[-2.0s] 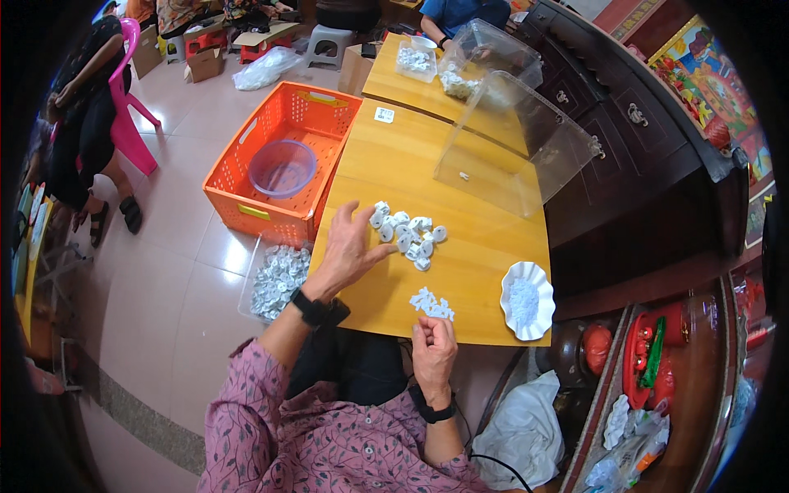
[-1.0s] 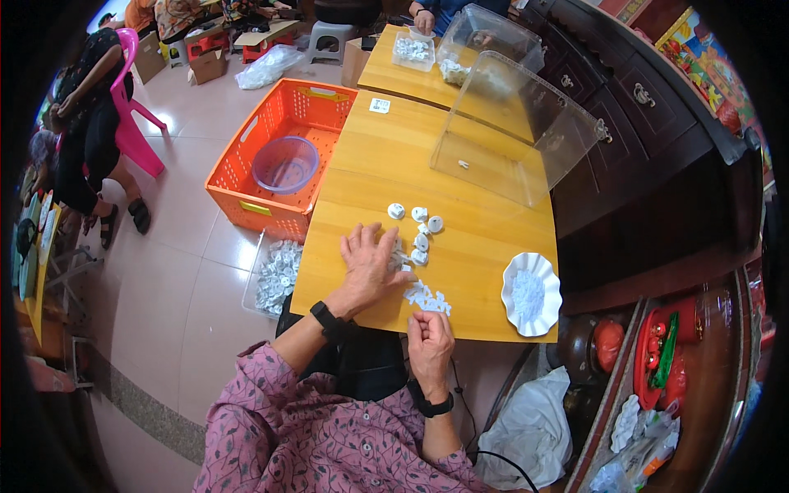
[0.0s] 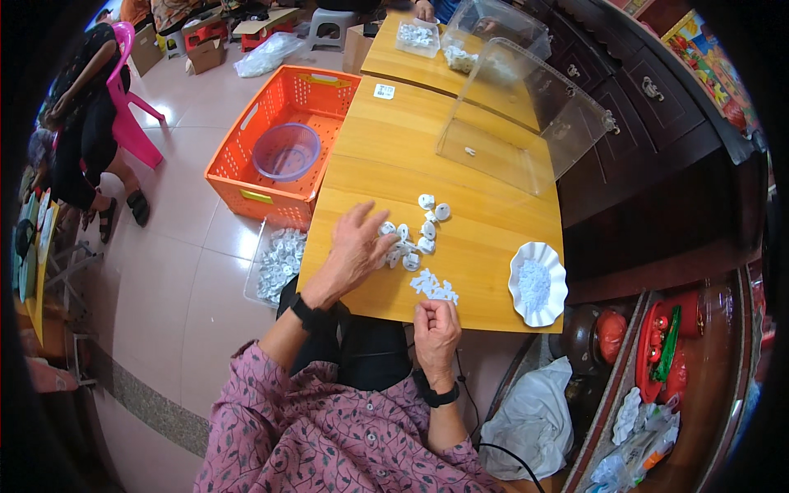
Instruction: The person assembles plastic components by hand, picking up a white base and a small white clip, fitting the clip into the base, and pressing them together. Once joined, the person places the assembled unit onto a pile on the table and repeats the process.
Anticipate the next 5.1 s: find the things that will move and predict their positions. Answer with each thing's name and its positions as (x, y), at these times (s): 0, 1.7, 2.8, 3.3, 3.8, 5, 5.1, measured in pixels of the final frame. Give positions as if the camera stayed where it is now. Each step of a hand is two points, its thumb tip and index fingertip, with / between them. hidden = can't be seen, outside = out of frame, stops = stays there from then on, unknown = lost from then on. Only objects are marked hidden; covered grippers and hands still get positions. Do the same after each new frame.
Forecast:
right hand: (422, 306)/(425, 306) (444, 296)/(451, 292) (449, 293)/(456, 289) (445, 299)/(454, 293) (453, 306)/(456, 303) (433, 300)/(427, 284) (429, 302)/(422, 289)

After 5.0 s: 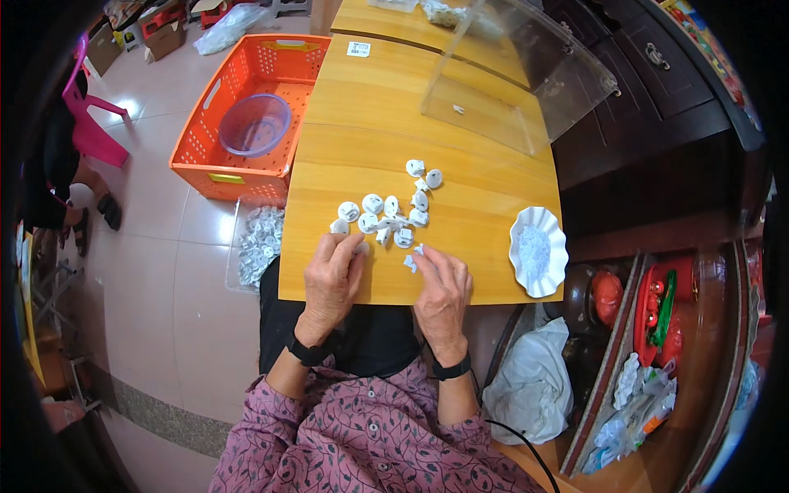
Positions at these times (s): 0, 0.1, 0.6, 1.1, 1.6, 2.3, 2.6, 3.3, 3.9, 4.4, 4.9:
white round plastic base: (362, 248) (363, 248) (363, 249) (362, 249) (360, 246) (357, 247) (357, 247) (357, 247) (357, 247) (366, 270) (376, 294)
small white clip: hidden hidden hidden (399, 275) (395, 282) (389, 298) (386, 306) (377, 310) (387, 301) stops
pile of small white clips: (414, 258) (417, 257) (422, 264) (434, 265) stops
left hand: (359, 254)/(359, 236) (360, 254)/(359, 236) (361, 253)/(360, 237) (361, 254)/(359, 237) (358, 252)/(357, 231) (344, 279)/(341, 265) (374, 307)/(372, 298) (369, 301)/(374, 309) (374, 292)/(374, 293) (362, 257)/(361, 247) (369, 293)/(373, 282)
right hand: (427, 276)/(419, 260) (423, 279)/(415, 265) (430, 281)/(423, 270) (405, 291)/(405, 277) (399, 303)/(401, 284) (397, 307)/(400, 302) (392, 309)/(397, 305) (390, 311)/(399, 298) (391, 306)/(392, 308) (394, 306)/(398, 308) (394, 308)/(399, 307)

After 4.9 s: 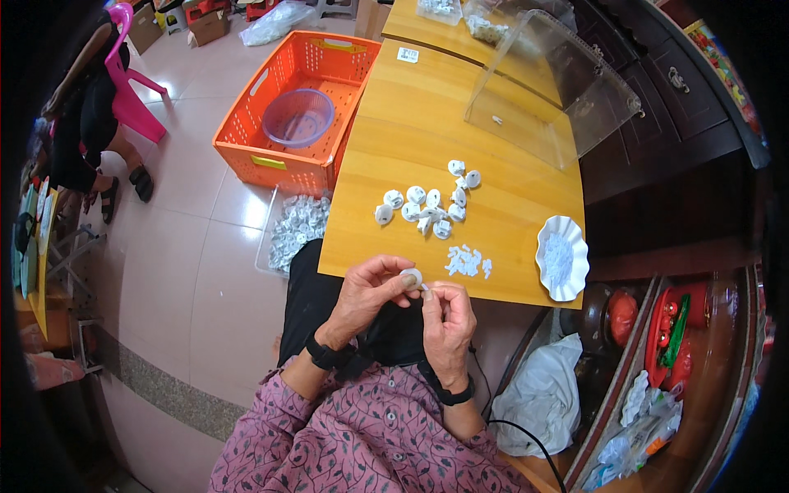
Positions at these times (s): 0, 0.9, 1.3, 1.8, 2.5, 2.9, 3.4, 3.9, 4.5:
white round plastic base: (412, 279) (414, 289) (410, 291) (406, 293) (406, 297) (406, 295) (402, 294) (334, 244) hidden
left hand: (406, 276)/(410, 267) (404, 292)/(415, 276) (406, 299)/(416, 281) (404, 305)/(412, 285) (405, 308)/(414, 292) (401, 298)/(412, 286) (401, 300)/(411, 287) (332, 247)/(336, 231) (348, 213)/(343, 202)

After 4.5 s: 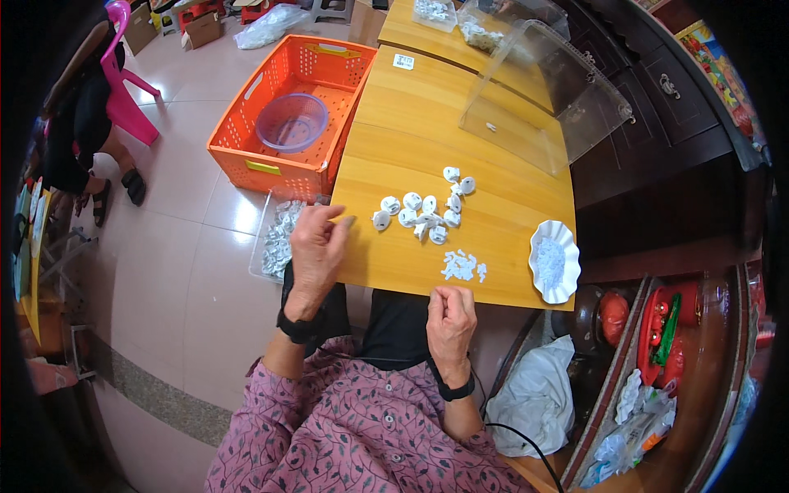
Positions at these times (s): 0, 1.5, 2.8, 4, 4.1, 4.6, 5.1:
white round plastic base: (381, 219) (397, 272) (394, 281) (386, 262) stops
small white clip: hidden hidden (428, 280) (422, 286) (421, 286) (418, 291) (412, 290)
left hand: (344, 219)/(338, 208) (384, 274)/(393, 258) (393, 288)/(398, 268) (412, 284)/(409, 284) (411, 283)/(410, 285) (408, 288)/(409, 287) (405, 288)/(405, 290)
right hand: (438, 293)/(440, 290) (435, 293)/(438, 289) (435, 284)/(434, 277) (428, 289)/(431, 279) (427, 290)/(428, 283) (421, 293)/(422, 286) (415, 295)/(412, 295)

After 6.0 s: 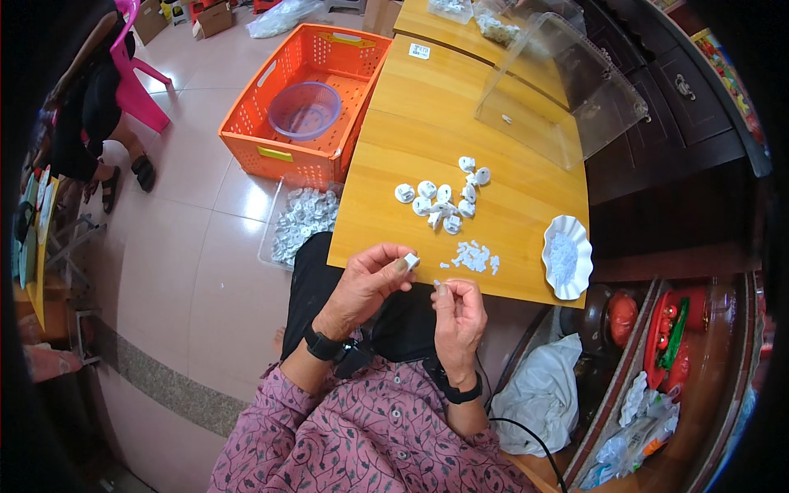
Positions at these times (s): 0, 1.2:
white round plastic base: (409, 260) (417, 283)
right hand: (439, 287)/(443, 290) (423, 289)/(433, 289)

